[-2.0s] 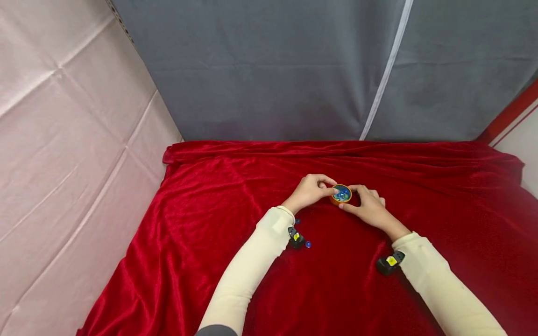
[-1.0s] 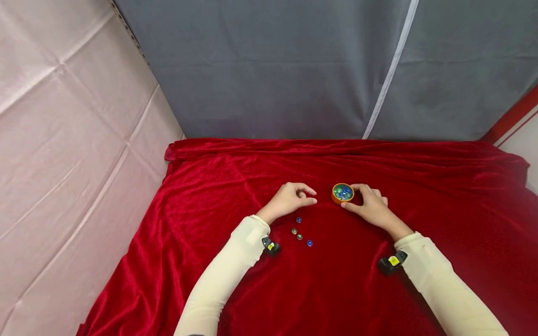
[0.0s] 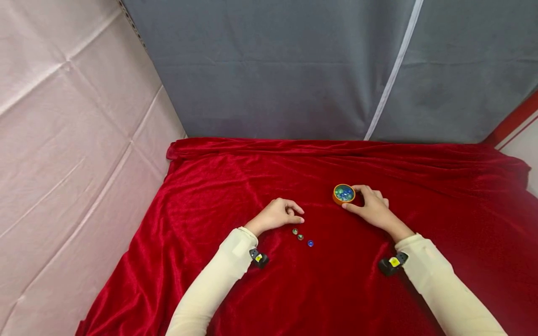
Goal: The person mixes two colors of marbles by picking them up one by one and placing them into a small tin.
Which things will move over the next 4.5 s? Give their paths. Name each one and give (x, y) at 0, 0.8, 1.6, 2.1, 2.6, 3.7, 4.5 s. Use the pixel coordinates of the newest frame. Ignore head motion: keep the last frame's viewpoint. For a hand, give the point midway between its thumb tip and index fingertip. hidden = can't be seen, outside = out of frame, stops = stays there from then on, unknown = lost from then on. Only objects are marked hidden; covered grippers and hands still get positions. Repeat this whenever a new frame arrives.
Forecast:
blue glass marble: (300, 220) (300, 220) (306, 211) (319, 202) (335, 194) hidden hidden
left hand: (304, 219) (301, 223) (308, 213) (321, 204) (336, 196) (329, 193) (303, 215)

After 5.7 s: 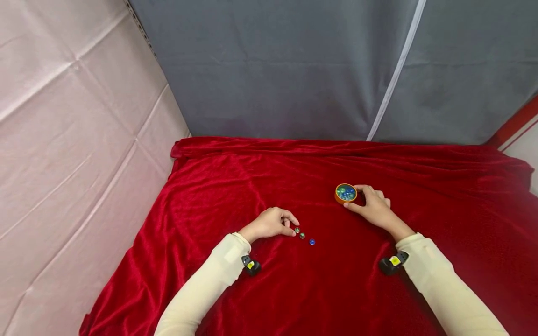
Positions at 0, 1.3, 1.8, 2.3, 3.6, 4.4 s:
greenish glass marble: (298, 231) (300, 225) (314, 205) (337, 193) hidden hidden
left hand: (297, 233) (300, 229) (315, 209) (338, 196) (328, 201) (306, 225)

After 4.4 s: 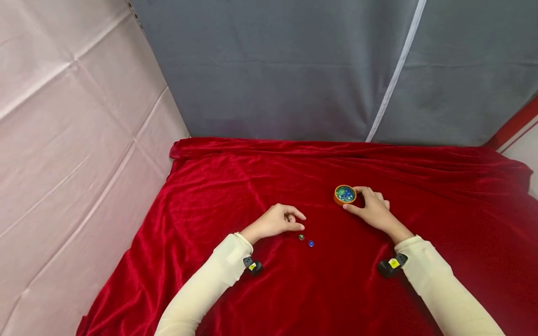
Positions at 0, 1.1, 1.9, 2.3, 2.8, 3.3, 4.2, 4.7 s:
greenish glass marble: (301, 237) (301, 237) (301, 234) (304, 223) (314, 208) (329, 197) hidden hidden
left hand: (305, 226) (303, 241) (303, 239) (305, 228) (316, 212) (331, 200) (346, 194) (334, 201)

